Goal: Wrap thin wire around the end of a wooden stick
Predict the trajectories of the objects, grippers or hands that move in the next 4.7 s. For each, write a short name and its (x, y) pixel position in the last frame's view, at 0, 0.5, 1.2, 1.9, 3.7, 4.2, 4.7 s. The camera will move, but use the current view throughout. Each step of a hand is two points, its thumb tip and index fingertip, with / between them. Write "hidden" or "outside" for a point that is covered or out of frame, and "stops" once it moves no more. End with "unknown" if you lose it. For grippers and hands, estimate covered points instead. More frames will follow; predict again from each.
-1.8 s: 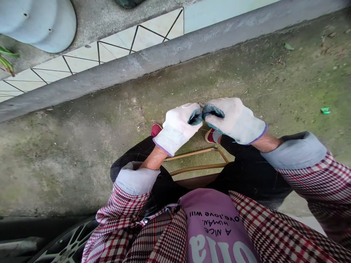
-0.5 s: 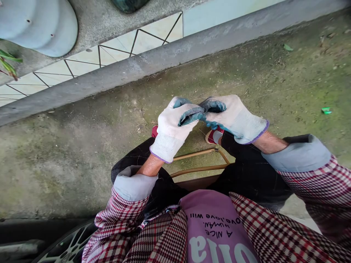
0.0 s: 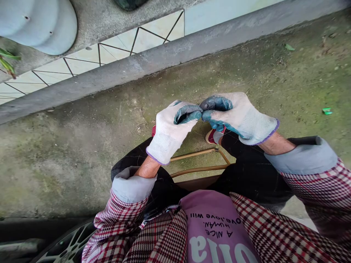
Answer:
thin metal wire: (202, 113) (202, 119) (205, 120) (202, 120) (199, 120) hidden hidden
left hand: (197, 116)/(197, 114) (200, 123)/(199, 125) (209, 116)/(198, 125) (200, 121)/(196, 127) (181, 118)/(180, 121) (181, 134)/(186, 133) (186, 141)/(188, 146)
right hand: (204, 115)/(202, 114) (207, 117)/(206, 116) (206, 121)/(204, 122) (207, 120)/(200, 120) unknown

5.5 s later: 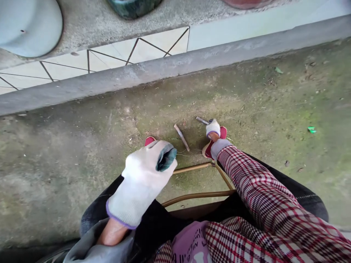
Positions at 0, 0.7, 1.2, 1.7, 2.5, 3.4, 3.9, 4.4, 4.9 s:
wooden stick with wire coil: (206, 122) (226, 99) hidden hidden hidden hidden hidden hidden hidden
thin metal wire: (185, 154) (184, 151) (257, 127) outside outside (234, 234) outside outside outside
right hand: (202, 125)/(205, 123) (225, 106)/(228, 103) unknown

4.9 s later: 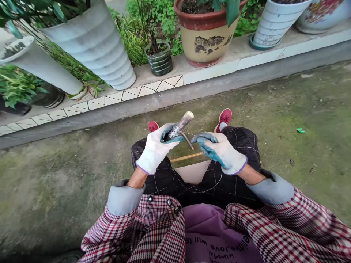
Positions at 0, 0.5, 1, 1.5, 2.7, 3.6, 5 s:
wooden stick with wire coil: (177, 129) (171, 135) (180, 157) (179, 158) hidden (157, 158) (179, 155)
thin metal wire: (215, 183) (182, 146) hidden hidden (196, 157) (186, 150) (188, 155)
left hand: (181, 139)/(178, 129) (172, 144)/(172, 132) (180, 168)/(175, 165) (177, 166)/(177, 159) unknown
right hand: (195, 140)/(191, 143) (196, 154)/(187, 153) (192, 140)/(191, 143) (191, 166)/(185, 167) (200, 150)/(198, 155) (200, 142)/(198, 145) (197, 157)/(192, 157)

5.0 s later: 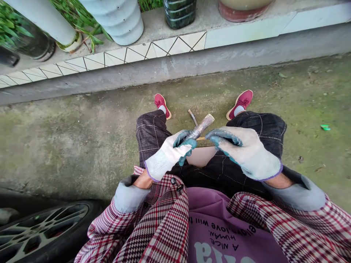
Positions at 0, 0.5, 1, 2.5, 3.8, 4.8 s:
wooden stick with wire coil: (192, 136) (192, 134) (195, 139) (179, 147) (166, 135) (183, 143)
thin metal wire: (203, 137) (210, 123) (206, 134) (203, 131) (204, 132) (200, 134)
left hand: (197, 142)/(191, 146) (198, 142)/(192, 142) (203, 147)/(195, 140) (188, 143)/(190, 132) (178, 131)/(176, 129) (200, 145)/(196, 143)
right hand: (215, 141)/(208, 141) (220, 126)/(218, 126) (205, 138)/(210, 137) (211, 139)/(213, 138) (225, 127)/(228, 129) (202, 148)/(202, 152)

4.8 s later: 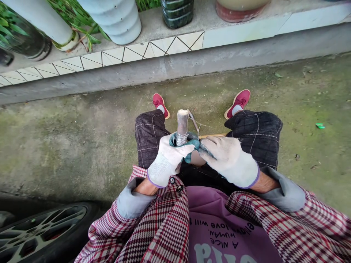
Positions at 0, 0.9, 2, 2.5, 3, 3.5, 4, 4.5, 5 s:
wooden stick with wire coil: (182, 142) (173, 140) (174, 141) (174, 141) (182, 147) (183, 147) (183, 148) (178, 143) (179, 144)
thin metal wire: (199, 133) (194, 144) (193, 148) (196, 149) (201, 148) (205, 158) (207, 156) (200, 142) (202, 140)
left hand: (198, 143)/(194, 141) (189, 136)/(185, 136) (190, 138)/(185, 139) (195, 139)/(187, 139) (202, 148)/(195, 147) (204, 150)/(197, 148) (207, 155)/(202, 134) (201, 146)/(194, 129) (198, 146)/(191, 136)
right hand: (200, 146)/(201, 150) (198, 152)/(198, 151) (197, 154)/(202, 166) (203, 151)/(200, 153) (206, 146)/(200, 144) (205, 150)/(205, 148) (213, 148)/(209, 149) (202, 155)/(200, 157) (208, 147)/(204, 137)

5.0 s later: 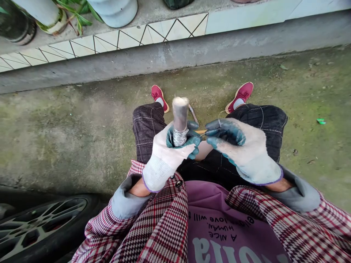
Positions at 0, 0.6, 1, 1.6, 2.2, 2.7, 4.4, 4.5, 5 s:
wooden stick with wire coil: (179, 138) (178, 137) (177, 137) (179, 139) (179, 139) (179, 139) (191, 147) (181, 136) (180, 140)
thin metal wire: (203, 134) (201, 131) (202, 135) (197, 145) (198, 144) (197, 145) (188, 124) (200, 140) (199, 153)
left hand: (200, 140)/(192, 130) (198, 137)/(192, 132) (198, 138)/(194, 137) (198, 141)/(195, 139) (201, 141)/(196, 140) (200, 142)/(196, 141) (197, 149)/(197, 145) (195, 143)/(193, 141) (196, 147)/(195, 145)
right hand: (210, 142)/(206, 132) (216, 139)/(207, 135) (209, 147)/(204, 147) (204, 154)/(199, 152) (205, 155)/(197, 152) (204, 155)/(198, 153) (206, 141)/(207, 151) (209, 138)/(207, 141) (205, 147)/(204, 144)

